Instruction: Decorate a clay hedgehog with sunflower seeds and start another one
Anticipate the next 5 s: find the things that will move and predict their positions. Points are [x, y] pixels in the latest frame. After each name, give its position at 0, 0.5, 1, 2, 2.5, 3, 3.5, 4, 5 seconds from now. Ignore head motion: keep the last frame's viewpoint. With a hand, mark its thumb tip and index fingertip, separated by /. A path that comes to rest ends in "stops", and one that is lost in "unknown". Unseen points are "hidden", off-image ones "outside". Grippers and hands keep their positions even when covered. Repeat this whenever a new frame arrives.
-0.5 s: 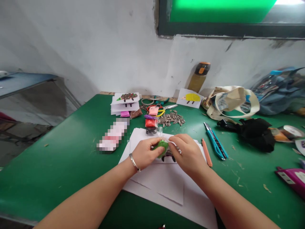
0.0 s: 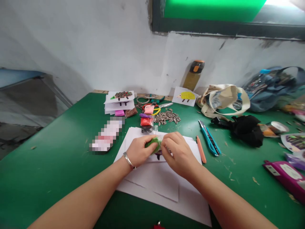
small plastic bag of green clay: [154, 146] [156, 151] [155, 153] [155, 152] [155, 151] [155, 150] [155, 150] [153, 144] [147, 137]
left hand: [158, 143]/[161, 142] [160, 147]/[165, 147] [161, 150]/[166, 147] [160, 151]/[166, 145] [159, 149]/[165, 146] [158, 148]/[163, 143] [158, 148]/[163, 143] [155, 143]/[157, 137] [150, 135]/[150, 130]
right hand: [164, 145]/[163, 151] [164, 144]/[157, 143] [163, 150]/[159, 149] [165, 149]/[161, 151] [165, 147]/[163, 151] [166, 145]/[164, 149] [169, 146]/[166, 149] [171, 138]/[169, 143] [173, 134]/[171, 141]

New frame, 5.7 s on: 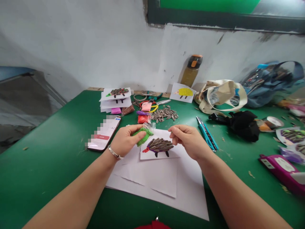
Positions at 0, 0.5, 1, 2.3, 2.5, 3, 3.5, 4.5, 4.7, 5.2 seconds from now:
right hand: [171, 129]/[169, 134] [173, 127]/[173, 134] [174, 126]/[174, 133] [171, 130]/[170, 130] [171, 130]/[169, 133] [171, 131]/[168, 133] [169, 134]/[165, 135] [158, 141]/[156, 145] [161, 141]/[156, 144] [163, 143]/[155, 145]

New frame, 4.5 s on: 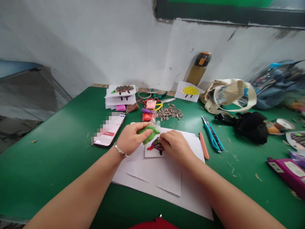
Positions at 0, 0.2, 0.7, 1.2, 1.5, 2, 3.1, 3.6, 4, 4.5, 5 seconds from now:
small plastic bag of green clay: [150, 133] [150, 133] [150, 133] [150, 133] [150, 133] [150, 134] [156, 141] [156, 145] stops
left hand: [153, 130]/[154, 125] [152, 131]/[154, 125] [153, 130]/[154, 125] [153, 130]/[154, 126] [153, 130]/[155, 127] [152, 131]/[154, 128] [160, 139]/[161, 135] [164, 144]/[167, 141] [163, 145]/[163, 145] [164, 144]/[163, 144] [163, 143]/[163, 141]
right hand: [162, 139]/[160, 143] [165, 139]/[161, 142] [168, 141]/[160, 143] [167, 144]/[157, 145] [167, 144]/[157, 144] [169, 145]/[159, 145] [171, 137]/[163, 137] [166, 141]/[166, 145] [166, 142]/[158, 143] [167, 145]/[160, 147] [165, 145]/[161, 148]

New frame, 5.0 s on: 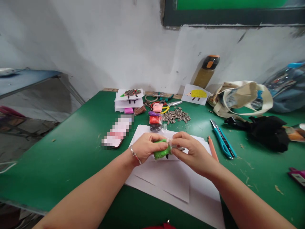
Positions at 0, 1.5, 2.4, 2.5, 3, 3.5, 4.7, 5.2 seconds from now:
small plastic bag of green clay: [163, 149] [162, 144] [161, 142] [162, 142] [161, 142] [159, 137] [157, 136] [157, 135]
left hand: [171, 146]/[171, 144] [172, 144]/[170, 142] [171, 140]/[167, 139] [171, 141]/[167, 138] [169, 140]/[167, 138] [168, 136]/[164, 133] [166, 135]/[162, 132] [164, 133]/[162, 130]
right hand: [173, 148]/[169, 150] [175, 143]/[172, 145] [181, 136]/[176, 134] [182, 137]/[175, 136] [179, 139]/[176, 142] [181, 135]/[182, 143] [182, 135]/[181, 139] [184, 136]/[182, 138]

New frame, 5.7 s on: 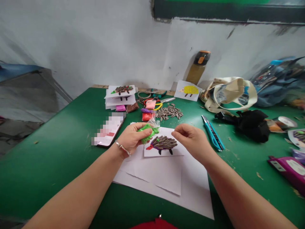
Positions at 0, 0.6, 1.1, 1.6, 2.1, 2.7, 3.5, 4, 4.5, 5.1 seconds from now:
small plastic bag of green clay: [149, 132] [149, 133] [149, 133] [149, 133] [149, 133] [150, 134] [154, 139] [156, 141] stops
left hand: [156, 130]/[154, 126] [156, 130]/[154, 127] [156, 131]/[154, 127] [156, 131]/[154, 128] [156, 131]/[154, 129] [157, 133]/[154, 130] [160, 137]/[158, 134] [164, 140]/[162, 139] [165, 142]/[163, 142] [164, 141]/[162, 141]
right hand: [174, 133]/[173, 135] [175, 135]/[168, 134] [172, 138]/[166, 142] [171, 140]/[166, 144] [174, 139]/[168, 143] [169, 139]/[169, 146] [178, 137]/[171, 141] [174, 136]/[168, 137] [172, 138]/[167, 140] [173, 136]/[167, 139]

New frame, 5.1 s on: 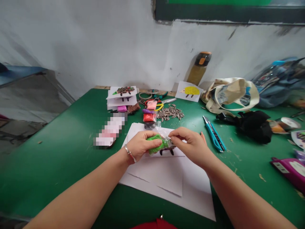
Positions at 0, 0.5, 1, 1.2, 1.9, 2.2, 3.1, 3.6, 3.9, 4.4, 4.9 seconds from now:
small plastic bag of green clay: [158, 143] [158, 143] [158, 139] [157, 138] [154, 135] [154, 137] [151, 135] stops
left hand: [166, 141]/[163, 142] [165, 140]/[163, 139] [166, 136]/[165, 135] [164, 134]/[162, 131] [160, 130]/[159, 128] [162, 132]/[160, 130] [159, 131]/[157, 128] stops
right hand: [174, 137]/[168, 140] [170, 140]/[162, 138] [171, 139]/[166, 141] [169, 138]/[164, 138] [176, 139]/[176, 140] [180, 136]/[181, 135] [177, 134]/[174, 132] [177, 134]/[174, 133] [177, 134]/[179, 139] [175, 136]/[175, 140] [178, 136]/[173, 135]

